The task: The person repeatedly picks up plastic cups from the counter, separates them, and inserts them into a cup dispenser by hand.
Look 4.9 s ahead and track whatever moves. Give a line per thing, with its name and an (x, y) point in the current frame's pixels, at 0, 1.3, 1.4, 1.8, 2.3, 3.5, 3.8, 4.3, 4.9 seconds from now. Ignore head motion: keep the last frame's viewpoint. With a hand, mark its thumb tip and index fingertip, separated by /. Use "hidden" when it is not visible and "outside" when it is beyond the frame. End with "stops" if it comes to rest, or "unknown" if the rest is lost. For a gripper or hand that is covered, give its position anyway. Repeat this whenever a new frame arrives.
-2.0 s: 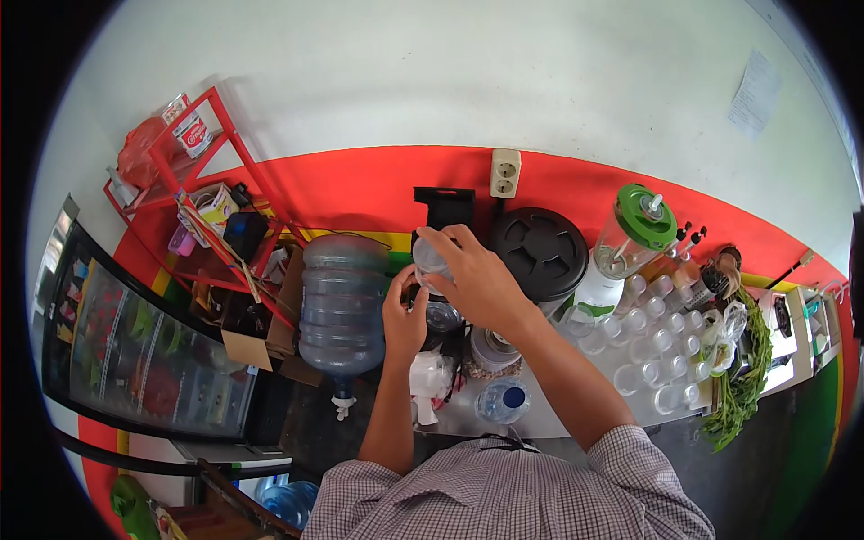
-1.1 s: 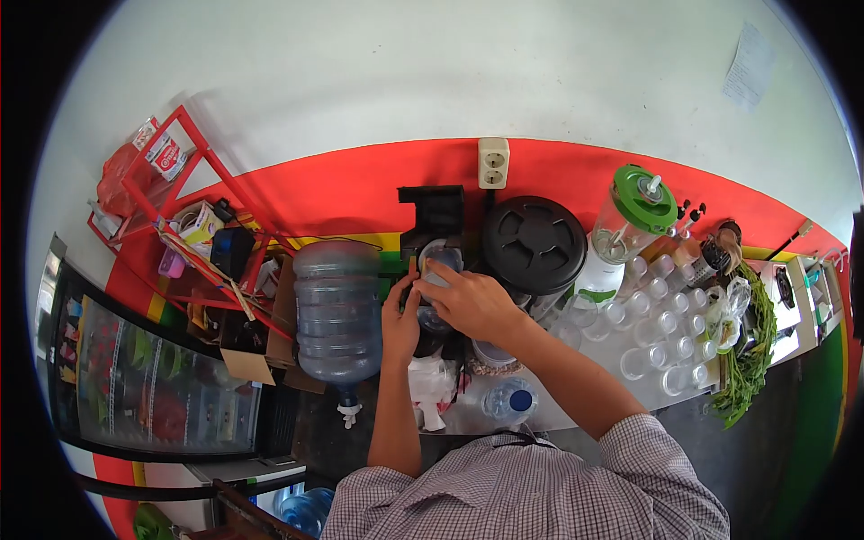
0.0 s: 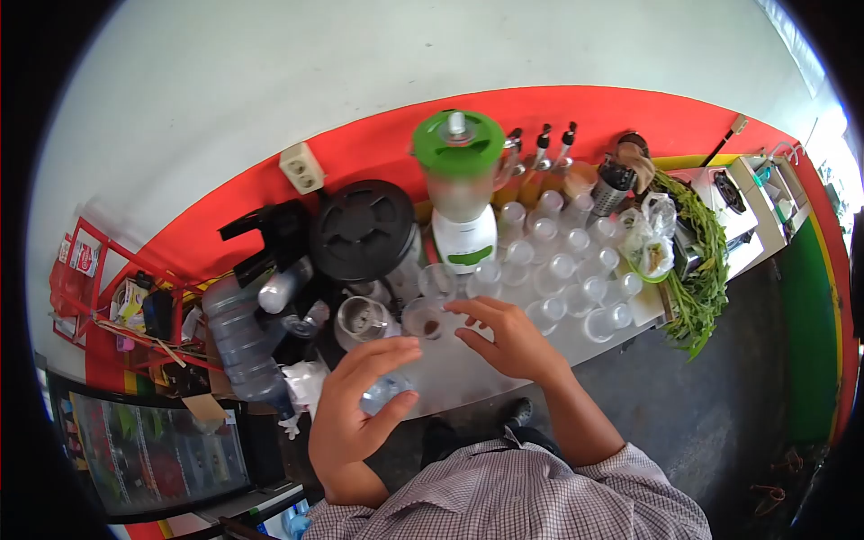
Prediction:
stack of clear plastic cups: hidden (619, 223) (619, 223) (619, 223) (600, 232) (701, 243) (708, 269) (702, 304) (588, 379)
left hand: (411, 393)/(411, 351) (617, 256)/(614, 238) (620, 255)/(617, 237) (607, 247)/(601, 224) (601, 251)/(585, 224) (700, 272)/(674, 223) (699, 302)/(684, 254) (691, 339)/(677, 291) (574, 429)/(534, 383)
right hand: (461, 338)/(447, 307) (640, 265)/(636, 253) (638, 264)/(634, 250) (629, 255)/(626, 220) (606, 246)/(598, 213) (710, 251)/(698, 225) (719, 261)/(706, 246) (712, 288)/(700, 276) (613, 346)/(594, 330)

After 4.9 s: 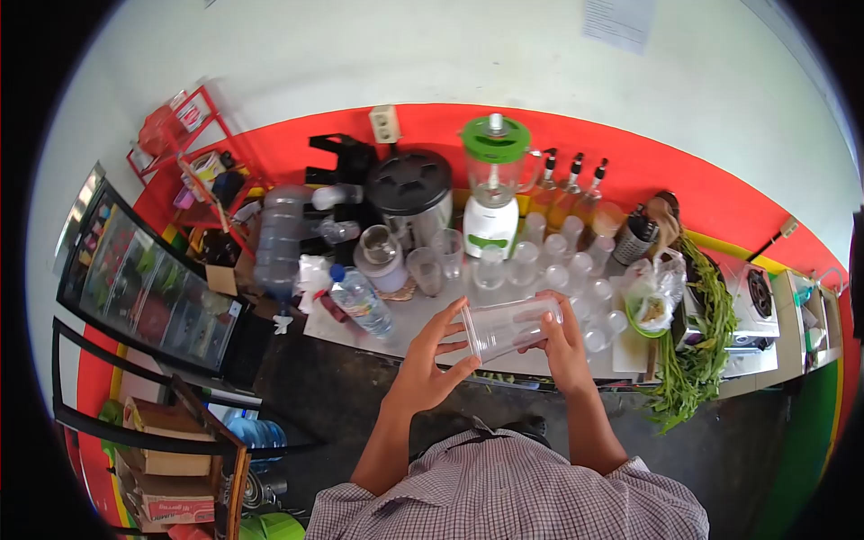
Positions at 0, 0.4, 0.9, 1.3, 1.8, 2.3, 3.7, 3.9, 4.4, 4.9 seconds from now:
stack of clear plastic cups: (512, 328) (390, 289) (325, 219) (330, 198) (318, 191) (314, 186) (332, 197) stops
left hand: (480, 362)/(462, 300) (365, 331)/(343, 270) (304, 254)/(292, 211) (304, 223)/(301, 189) (301, 213)/(303, 186) (312, 207)/(315, 187) (308, 262)/(312, 243) (415, 315)/(425, 302) (517, 312)/(528, 305) (548, 277)/(557, 270)
right hand: (545, 311)/(538, 297) (420, 280)/(424, 249) (352, 207)/(355, 192) (345, 195)/(357, 176) (316, 195)/(331, 168) (299, 194)/(301, 166) (367, 285)/(365, 245) (454, 345)/(465, 308) (547, 353)/(557, 338) (588, 313)/(593, 300)

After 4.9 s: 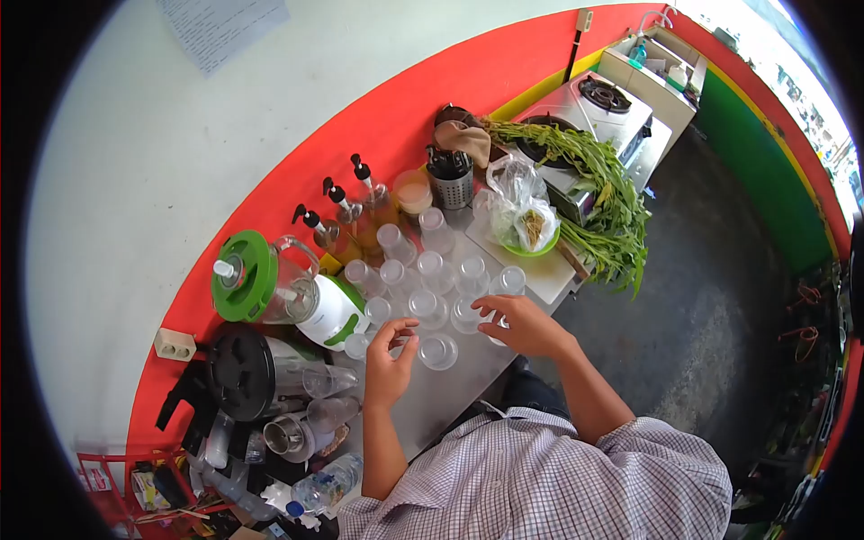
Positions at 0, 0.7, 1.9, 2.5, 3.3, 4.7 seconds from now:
stack of clear plastic cups: (435, 229) (437, 227) (467, 239) (472, 353) (440, 421) (198, 441)
left hand: (415, 339)/(416, 323) (456, 249)/(433, 227) (452, 282)/(406, 259) (418, 408)/(402, 354) (421, 481)/(374, 447) (203, 466)/(177, 454)
right hand: (482, 328)/(475, 307) (459, 238)/(441, 200) (490, 227)/(481, 184) (480, 358)/(488, 327) (447, 433)/(440, 403) (222, 477)/(199, 484)

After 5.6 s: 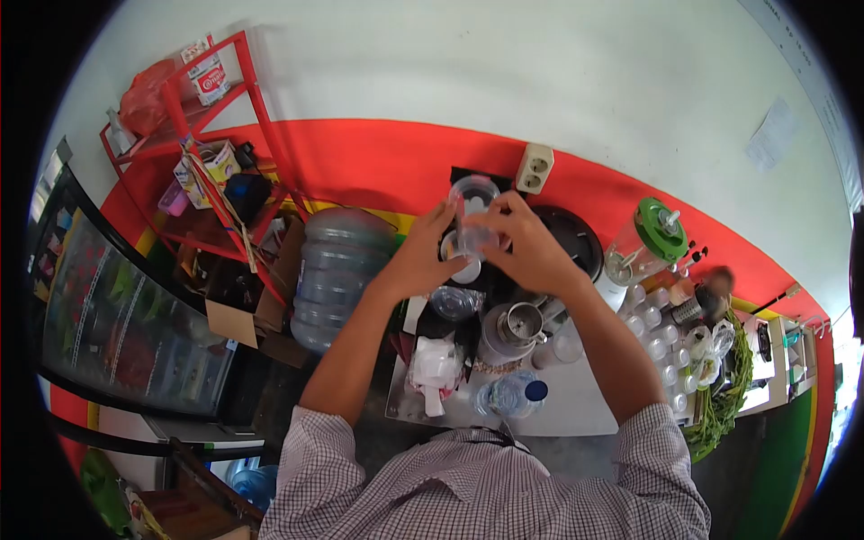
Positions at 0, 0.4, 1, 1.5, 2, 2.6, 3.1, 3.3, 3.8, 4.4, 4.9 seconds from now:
stack of clear plastic cups: (655, 303) (655, 303) (655, 303) (655, 303) (655, 303) (655, 303) (655, 303) (655, 303) (655, 303) (655, 301) (690, 305)
left hand: (462, 258)/(450, 202) (460, 204)/(463, 192) (468, 195)/(473, 189) (481, 225)/(482, 209) (655, 394)/(667, 370) (685, 441)/(688, 431) (686, 383)/(688, 375) (678, 351)/(680, 345) (664, 321)/(667, 298) (660, 313)/(655, 291) (695, 314)/(693, 295)
right hand: (486, 251)/(468, 224) (480, 210)/(472, 189) (470, 224)/(476, 185) (524, 269)/(529, 224) (647, 384)/(655, 351) (694, 445)/(698, 428) (700, 404)/(701, 393) (698, 376)/(699, 365) (676, 321)/(684, 298) (660, 313)/(665, 286) (696, 315)/(702, 292)

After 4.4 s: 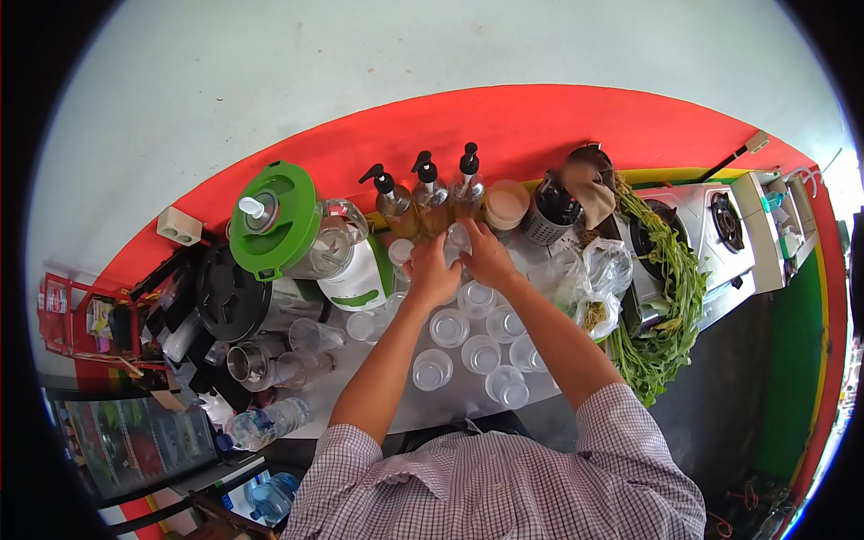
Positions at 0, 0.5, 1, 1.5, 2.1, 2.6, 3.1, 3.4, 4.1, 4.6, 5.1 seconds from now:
stack of clear plastic cups: (456, 243) (493, 246) (493, 323) (338, 484) (279, 487) (218, 418) (201, 375) (162, 330) (170, 294) (174, 287) (182, 277)
left hand: (457, 265)/(442, 233) (492, 267)/(484, 234) (443, 362)/(418, 299) (316, 531)/(266, 479) (275, 527)/(225, 492) (206, 469)/(172, 423) (180, 418)/(160, 374) (144, 366)/(130, 338) (151, 303)/(154, 290) stops
right hand: (463, 260)/(461, 218) (506, 261)/(509, 218) (528, 370)/(557, 316) (359, 519)/(354, 470) (281, 515)/(269, 475) (221, 444)/(206, 404) (192, 402)/(182, 360) (152, 381)/(133, 342) (146, 350)/(121, 326) (155, 332)/(138, 316) (163, 309)/(160, 303)

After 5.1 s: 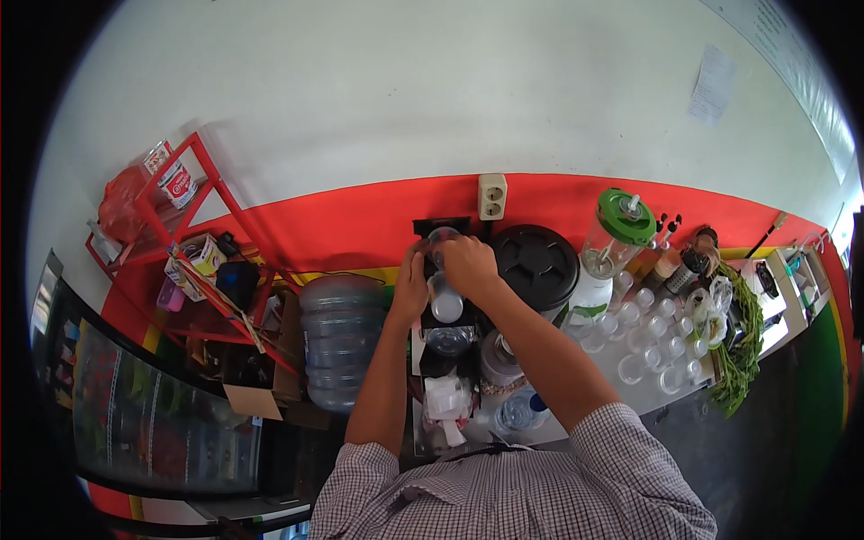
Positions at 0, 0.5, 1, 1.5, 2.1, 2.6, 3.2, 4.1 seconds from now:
stack of clear plastic cups: (637, 366) (637, 366) (637, 366) (637, 366) (637, 366) (634, 361) (669, 349) (659, 393)
left hand: (417, 252)/(428, 243) (408, 276)/(418, 264) (537, 386)/(540, 358) (668, 406)/(673, 393) (635, 391)/(632, 368) (633, 381)/(626, 355) (637, 364)/(627, 334) (655, 424)/(643, 375)
right hand: (446, 260)/(436, 254) (451, 295)/(441, 240) (584, 392)/(591, 336) (680, 421)/(678, 393) (666, 394)/(674, 364) (642, 374)/(651, 340) (683, 357)/(696, 330) (685, 395)/(681, 363)

